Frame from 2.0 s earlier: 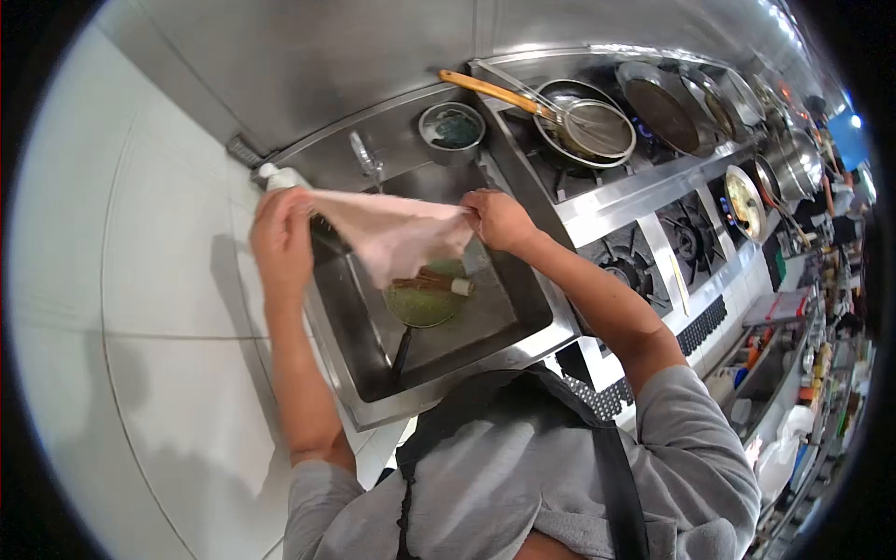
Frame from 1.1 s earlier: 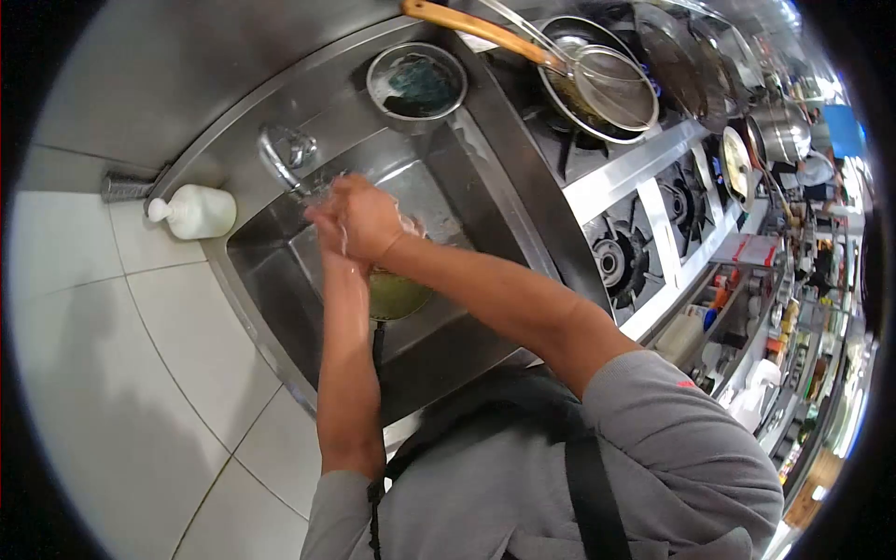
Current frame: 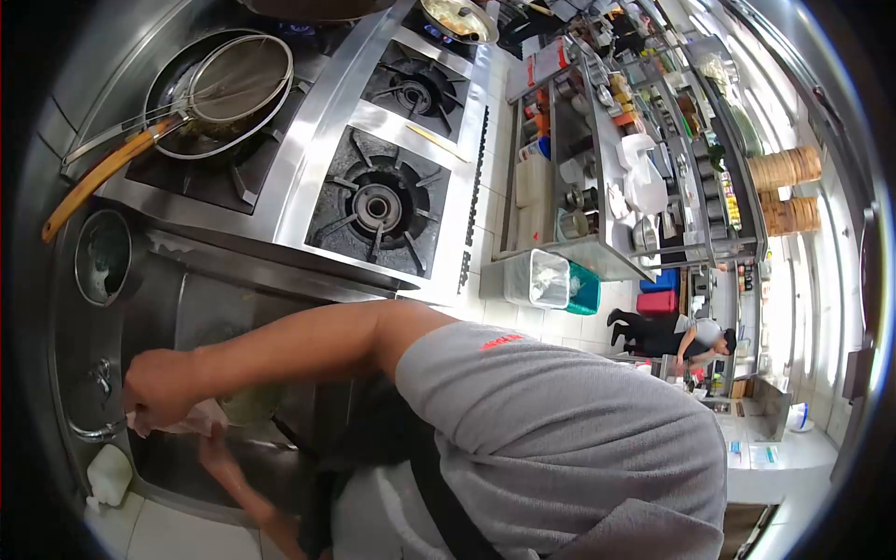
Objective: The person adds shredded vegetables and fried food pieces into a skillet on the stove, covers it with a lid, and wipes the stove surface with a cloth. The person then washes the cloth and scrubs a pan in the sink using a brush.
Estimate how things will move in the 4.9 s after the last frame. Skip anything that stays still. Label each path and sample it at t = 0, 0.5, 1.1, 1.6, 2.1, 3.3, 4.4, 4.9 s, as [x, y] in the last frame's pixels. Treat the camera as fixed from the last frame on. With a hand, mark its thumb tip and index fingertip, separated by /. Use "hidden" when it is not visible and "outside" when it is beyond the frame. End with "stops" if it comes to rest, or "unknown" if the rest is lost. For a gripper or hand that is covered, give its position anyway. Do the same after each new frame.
pink cloth: [196, 419] [191, 372] [195, 365] [201, 409] [171, 373] [176, 401] [154, 426] [169, 407]
left hand: [211, 426]/[206, 420] [153, 408]/[153, 392] [178, 418]/[184, 405] [161, 424]/[166, 406] [138, 391]/[143, 368] [164, 426]/[161, 405] [131, 455]/[126, 434] [163, 400]/[167, 385]
right hand: [144, 423]/[144, 415] [167, 430]/[163, 412] [151, 418]/[155, 407] [171, 407]/[173, 398] [154, 441]/[165, 423] [147, 389]/[148, 380] [181, 384]/[179, 371] [169, 426]/[182, 404]

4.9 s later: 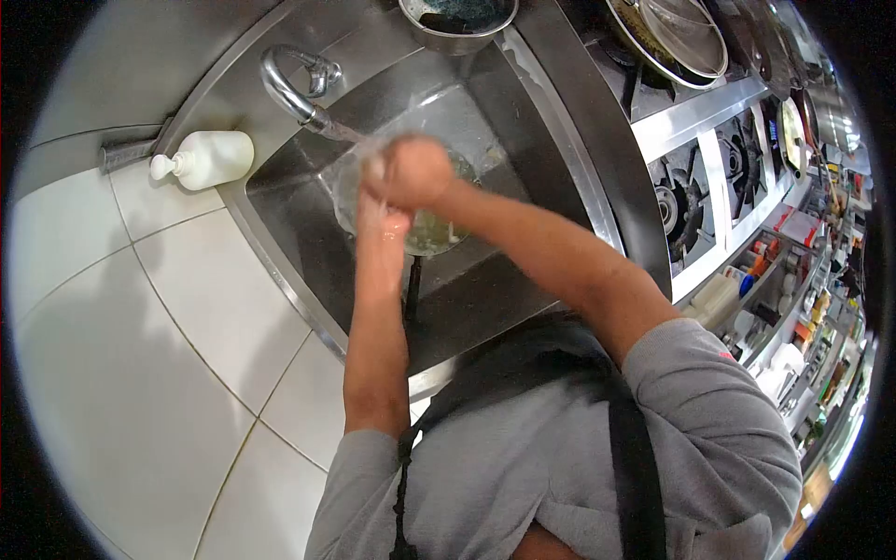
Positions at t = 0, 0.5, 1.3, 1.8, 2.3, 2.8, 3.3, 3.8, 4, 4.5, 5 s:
pink cloth: [372, 168] [374, 160] [405, 214] [403, 172] [312, 176] [358, 157] [384, 185] [381, 184] [375, 198] [397, 187] [449, 108]
left hand: [369, 156]/[387, 149] [376, 142]/[403, 137] [305, 168]/[340, 140] [351, 111]/[386, 104] [238, 178]/[255, 153] [351, 152]/[374, 139] [360, 149]/[378, 137] [312, 197]/[322, 196] [301, 225]/[303, 242] [391, 199]/[353, 178] [460, 132]/[428, 106]
right hand: [360, 183]/[391, 179] [362, 164]/[386, 160] [355, 167]/[358, 147] [347, 113]/[366, 110] [415, 155]/[418, 138] [342, 188]/[372, 179] [353, 157]/[370, 159] [427, 162]/[434, 139] [458, 155]/[459, 129] [439, 161]/[450, 150] [442, 119]/[467, 107]

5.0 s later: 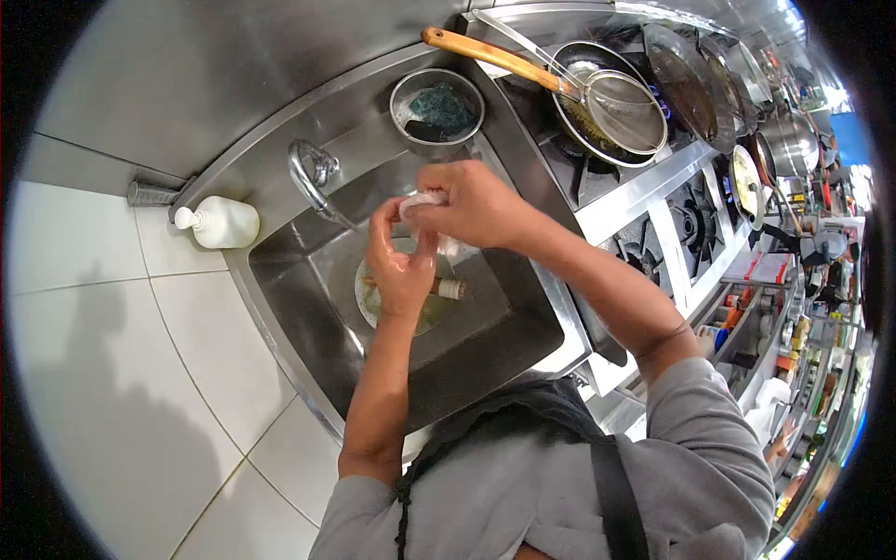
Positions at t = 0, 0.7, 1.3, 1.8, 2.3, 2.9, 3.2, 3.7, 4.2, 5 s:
pink cloth: [424, 207] [369, 246] [405, 231] [388, 254] [319, 250] [343, 248] [355, 247] [371, 261] [345, 251] [397, 277]
left hand: [432, 226]/[409, 205] [303, 269]/[315, 250] [353, 224]/[375, 216] [344, 207]/[369, 201] [247, 249]/[261, 227] [352, 240]/[366, 230] [348, 236]/[365, 228] [343, 238]/[363, 228] [282, 292]/[290, 284] [335, 217]/[367, 208]
right hand: [418, 217]/[437, 207] [392, 168]/[401, 168] [327, 241]/[341, 226] [344, 183]/[350, 201] [392, 253]/[397, 237] [348, 252]/[364, 244] [342, 263]/[356, 259] [354, 221]/[363, 227] [416, 201]/[415, 196] [333, 230]/[353, 212]

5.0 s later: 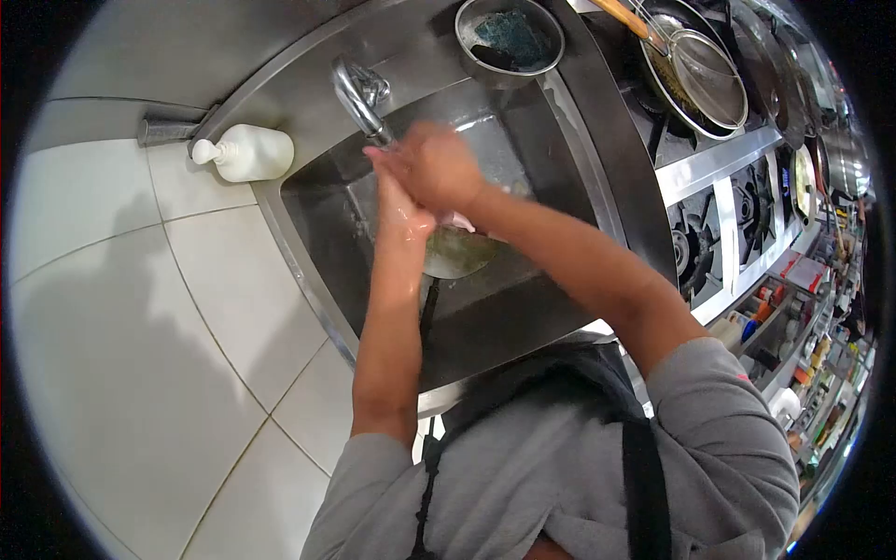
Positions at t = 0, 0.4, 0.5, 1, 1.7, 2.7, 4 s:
pink cloth: [454, 220] [377, 175] [357, 174] [404, 196] [394, 170] [398, 174] [439, 206]
left hand: [383, 146]/[422, 138] [324, 143]/[344, 131] [290, 156]/[310, 139] [379, 160]/[410, 152] [386, 168]/[411, 159] [355, 171]/[363, 165] [361, 244]/[365, 228]
right hand: [382, 162]/[406, 142] [420, 207]/[433, 191] [434, 193]/[446, 180] [366, 276]/[377, 255] [372, 202]/[388, 187] [417, 163]/[418, 165] [502, 192]/[503, 166]

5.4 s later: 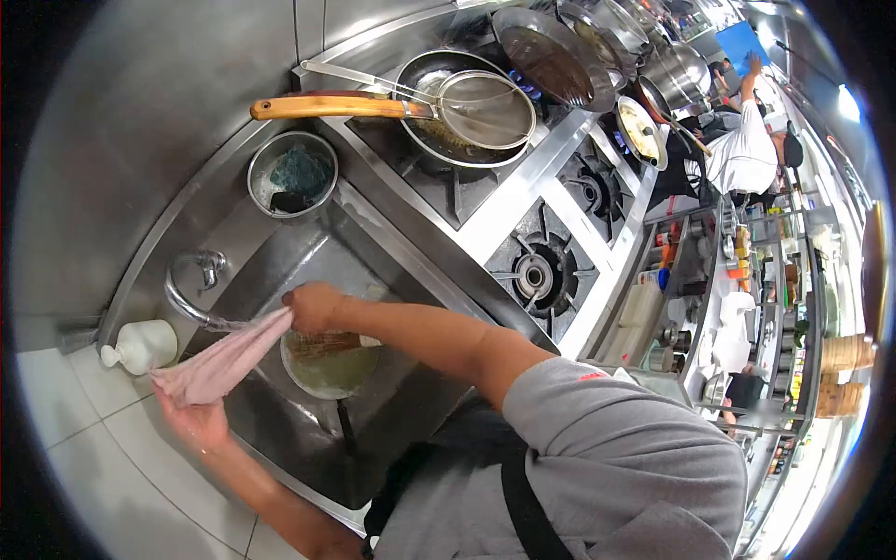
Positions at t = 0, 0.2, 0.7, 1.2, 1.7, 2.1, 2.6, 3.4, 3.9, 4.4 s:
pink cloth: [221, 364] [254, 340] [260, 333] [267, 327] [285, 333] [269, 333] [300, 306] [312, 339] [308, 344] [303, 349]
left hand: [163, 384]/[169, 358] [221, 354]/[234, 331] [253, 321]/[267, 308] [258, 328]/[269, 317] [292, 331]/[285, 328] [238, 322]/[250, 309] [272, 307]/[277, 310] [304, 341]/[304, 325] [318, 332]/[278, 323] [313, 344]/[308, 337]
right hand: [294, 327]/[293, 312] [258, 343]/[258, 328] [251, 351]/[267, 339] [260, 360]/[270, 350] [279, 328]/[269, 342] [266, 316]/[276, 307] [288, 365]/[287, 354] [291, 315]/[299, 305] [277, 322]/[289, 310] [306, 320]/[288, 314]

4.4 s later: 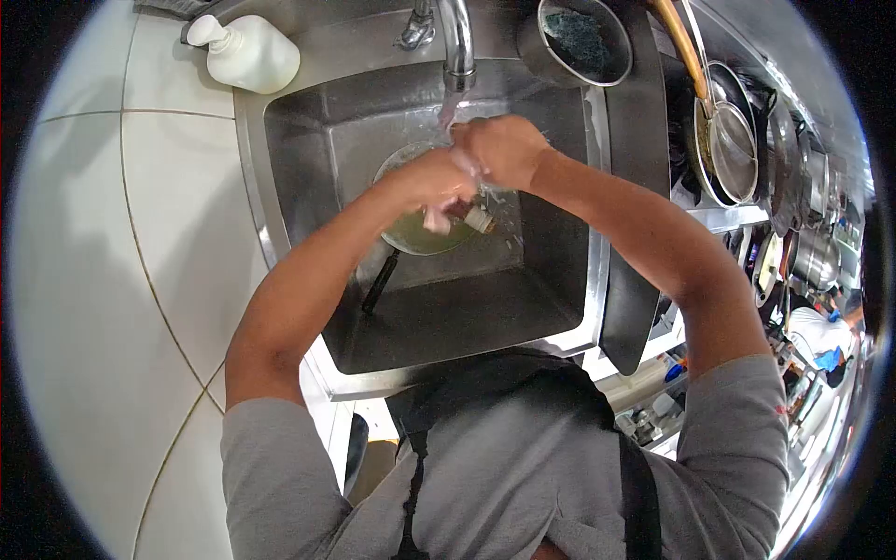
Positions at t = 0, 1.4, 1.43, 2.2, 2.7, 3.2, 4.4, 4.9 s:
pink cloth: [451, 189] [440, 129] [439, 129] [469, 341] [673, 351] [688, 403] hidden hidden
small pan with black handle: [426, 203] [426, 203] [426, 203] [426, 203] [426, 203] [426, 203] [420, 218] [418, 220]
bamboo scrub brush: [463, 211] [463, 211] [463, 211] [463, 211] [463, 211] [463, 211] [436, 263] [411, 254]
left hand: [467, 193]/[466, 182] [453, 157]/[439, 142] [451, 158]/[435, 139] [398, 334]/[392, 290] [413, 371]/[396, 345] [448, 185]/[436, 164] [390, 292]/[389, 298] [388, 291]/[386, 296]
right hand: [477, 165]/[462, 143] [461, 144]/[461, 135] [461, 148]/[463, 140] [494, 364]/[489, 338] [659, 368]/[669, 358] [578, 323]/[582, 302] [446, 267]/[446, 245] [435, 258]/[429, 233]

